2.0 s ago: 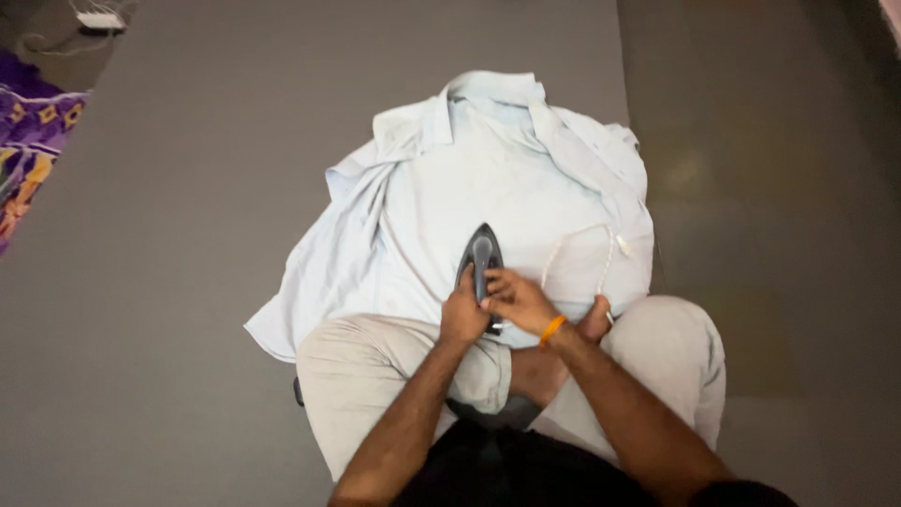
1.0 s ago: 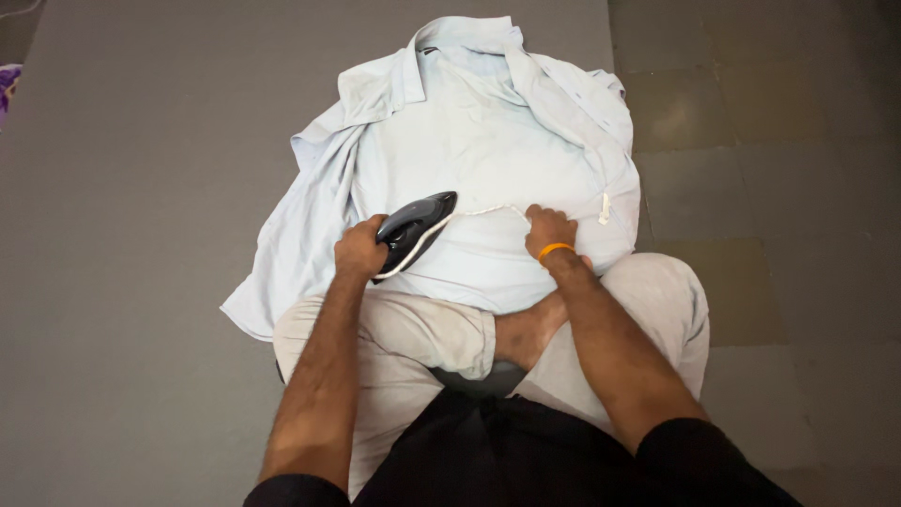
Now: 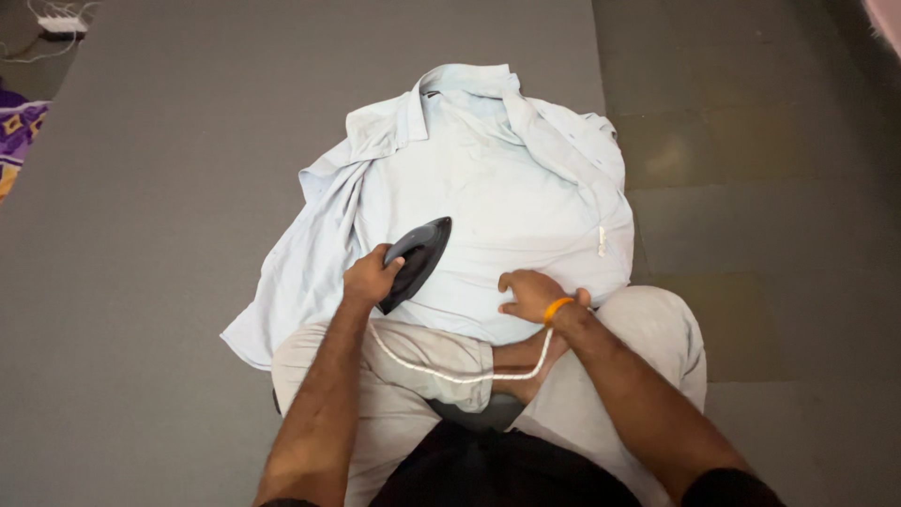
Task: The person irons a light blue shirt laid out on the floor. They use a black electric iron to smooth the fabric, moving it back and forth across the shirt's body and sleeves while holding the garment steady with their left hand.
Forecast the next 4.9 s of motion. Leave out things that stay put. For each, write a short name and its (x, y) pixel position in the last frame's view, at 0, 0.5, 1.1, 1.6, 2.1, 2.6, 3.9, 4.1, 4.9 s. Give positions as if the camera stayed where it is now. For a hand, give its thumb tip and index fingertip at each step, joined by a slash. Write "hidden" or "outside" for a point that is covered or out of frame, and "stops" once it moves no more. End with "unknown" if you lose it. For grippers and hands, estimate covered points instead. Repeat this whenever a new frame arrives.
black electric iron: (415, 262) (469, 277) (434, 248) (475, 268) (397, 242) (507, 264) (506, 222) (478, 220) (477, 195)
left hand: (401, 259)/(391, 250) (460, 276)/(452, 261) (427, 240)/(414, 228) (466, 265)/(463, 249) (392, 236)/(378, 223) (500, 263)/(499, 243) (504, 215)/(495, 201) (475, 211)/(462, 197) (478, 186)/(462, 172)
right hand: (500, 310)/(502, 290) (503, 330)/(522, 320) (496, 329)/(509, 319) (492, 337)/(502, 325) (489, 336)/(496, 320) (492, 338)/(498, 319) (488, 336)/(490, 314) (489, 335)/(490, 312) (485, 332)/(485, 306)

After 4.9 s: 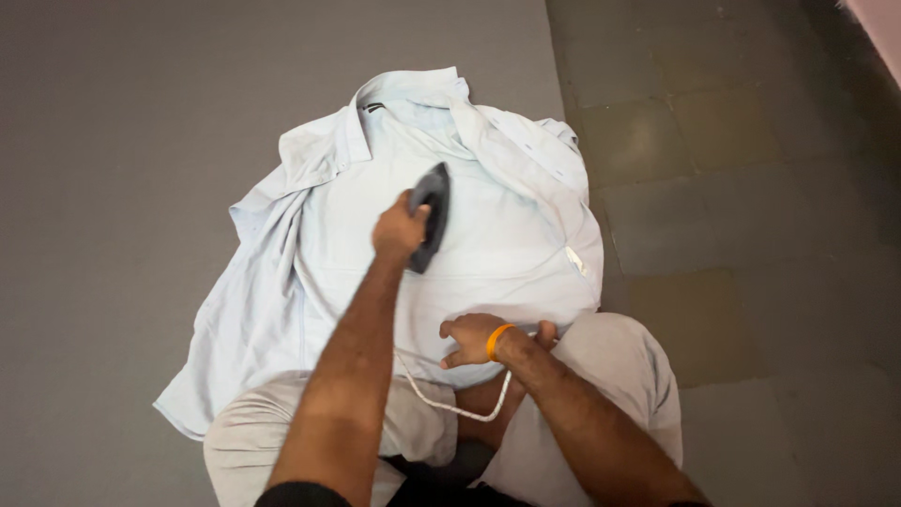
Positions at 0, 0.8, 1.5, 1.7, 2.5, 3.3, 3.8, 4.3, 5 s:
black electric iron: (428, 215) (375, 221) (346, 251) (344, 255) (351, 263) (353, 251) (355, 266) (419, 301) (467, 274)
left hand: (428, 206)/(410, 190) (370, 210)/(353, 200) (340, 243)/(323, 232) (339, 248)/(320, 236) (346, 256)/(330, 252) (347, 251)/(331, 252) (353, 257)/(336, 256) (410, 290)/(427, 291) (338, 332)/(326, 322)
right hand: (445, 367)/(446, 335) (446, 365)/(445, 333) (446, 363)/(446, 333) (445, 364)/(445, 332) (458, 286)/(463, 246) (476, 142)/(504, 97) (451, 313)/(449, 280) (415, 345)/(421, 283) (505, 277)/(497, 258)

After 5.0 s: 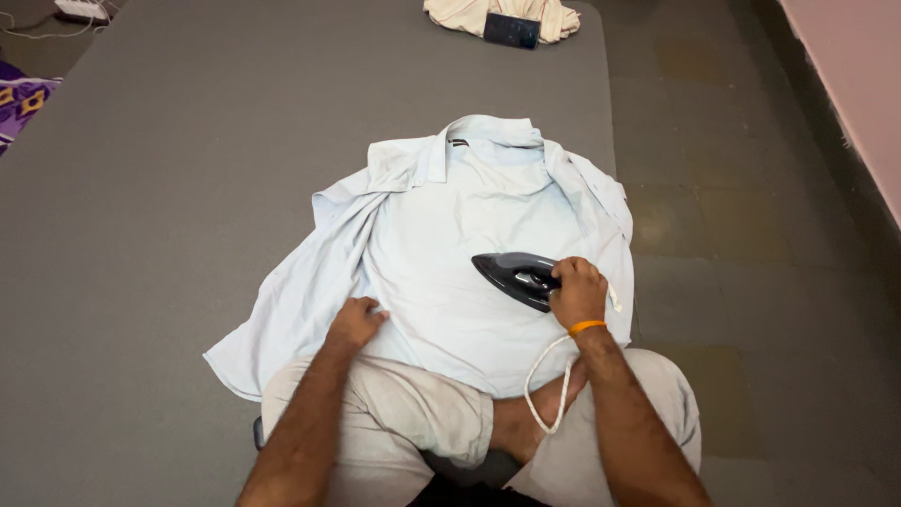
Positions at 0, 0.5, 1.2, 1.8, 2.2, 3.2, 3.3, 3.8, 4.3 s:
black electric iron: (522, 280) (470, 317) (541, 277) (486, 293) (563, 272) (479, 290) (490, 294) stops
left hand: (387, 314)/(375, 304) (372, 318)/(346, 297) (342, 324)/(341, 324) (375, 331)/(371, 299) (378, 334)/(371, 299) (424, 316)/(412, 290) (451, 326)/(439, 295) (465, 338)/(460, 312) (474, 364)/(475, 297)
right hand: (555, 289)/(553, 270) (488, 329)/(488, 303) (551, 289)/(570, 277) (500, 303)/(511, 282) (570, 281)/(591, 267) (473, 322)/(483, 265) (447, 358)/(447, 289) (434, 403)/(431, 315) (448, 352)/(441, 314)

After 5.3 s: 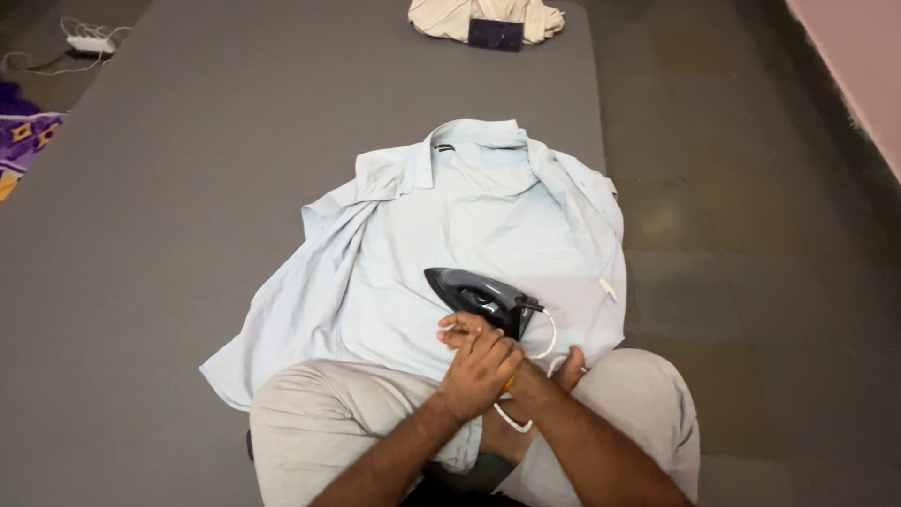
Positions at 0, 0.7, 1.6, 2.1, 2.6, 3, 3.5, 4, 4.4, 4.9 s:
black electric iron: (481, 299) (481, 299) (481, 299) (481, 299) (481, 299) (468, 304) (455, 310) (459, 314) (534, 288) (429, 341)
left hand: (511, 377)/(518, 352) (479, 434)/(498, 390) (466, 388)/(467, 378) (450, 322)/(460, 328) (440, 325)/(459, 329) (385, 342)/(375, 331) (394, 346)/(381, 328) (380, 338)/(369, 326) (378, 338)/(369, 326) (351, 335)/(361, 325)
right hand: (438, 338)/(437, 324) (441, 356)/(426, 364) (413, 393)/(409, 372) (412, 380)/(401, 361) (417, 398)/(405, 374) (480, 316)/(490, 286) (465, 341)/(479, 304) (473, 332)/(481, 298) (539, 304)/(561, 283) (447, 353)/(447, 323)

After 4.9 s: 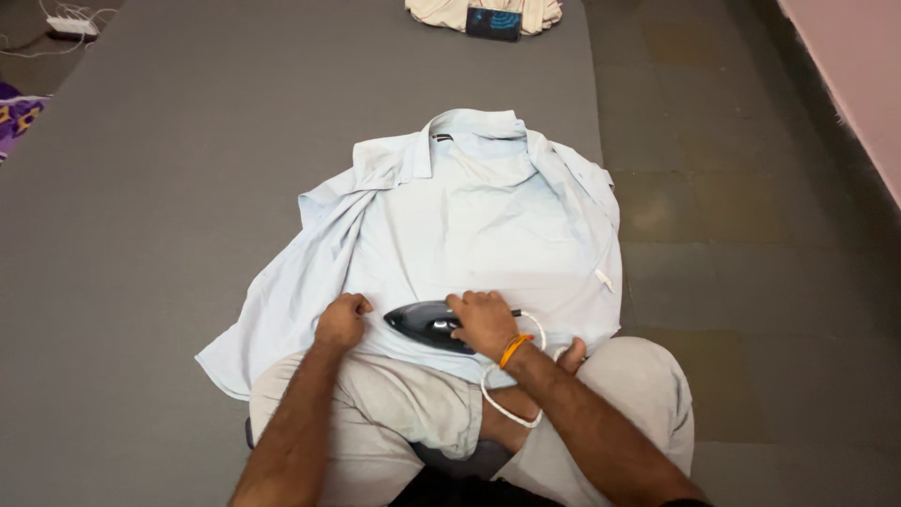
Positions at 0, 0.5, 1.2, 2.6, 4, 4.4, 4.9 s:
black electric iron: (435, 324) (523, 269) (467, 299) (502, 279) (472, 294) (518, 270) (508, 278)
left hand: (356, 320)/(366, 310) (361, 322)/(369, 313) (374, 328)/(373, 316) (589, 398)/(612, 392) (601, 404)/(618, 395) (599, 405)/(613, 394) (597, 405)/(610, 394)
right hand: (453, 336)/(453, 307) (529, 280)/(547, 262) (479, 304)/(486, 281) (508, 285)/(527, 270) (486, 297)/(498, 279) (528, 278)/(544, 263) (519, 284)/(535, 268)

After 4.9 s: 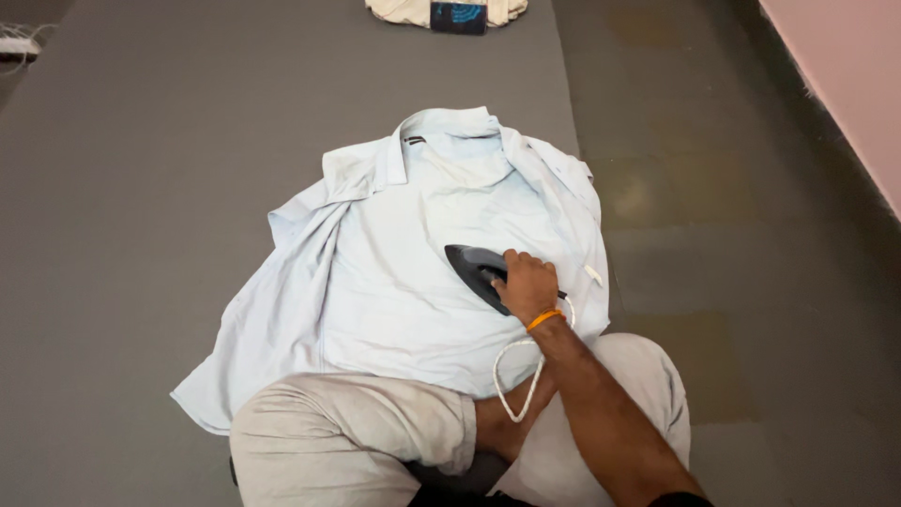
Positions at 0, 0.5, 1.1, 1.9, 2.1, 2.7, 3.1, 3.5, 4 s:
black electric iron: (484, 276) (484, 276) (424, 318) (469, 291) (424, 324) (508, 265) (426, 319) (439, 307) (482, 288)
left hand: (577, 412)/(589, 400) (581, 414)/(590, 398) (368, 325)/(361, 311) (380, 339)/(366, 312) (379, 339)/(365, 312) (380, 338)/(368, 316) (371, 335)/(361, 307) (366, 331)/(349, 317) (375, 334)/(360, 320)
right hand: (494, 282)/(509, 265) (494, 284)/(508, 265) (444, 332)/(448, 305) (481, 300)/(494, 280) (446, 334)/(449, 309) (515, 274)/(533, 256) (445, 329)/(450, 307) (454, 314)/(462, 293) (496, 299)/(507, 277)

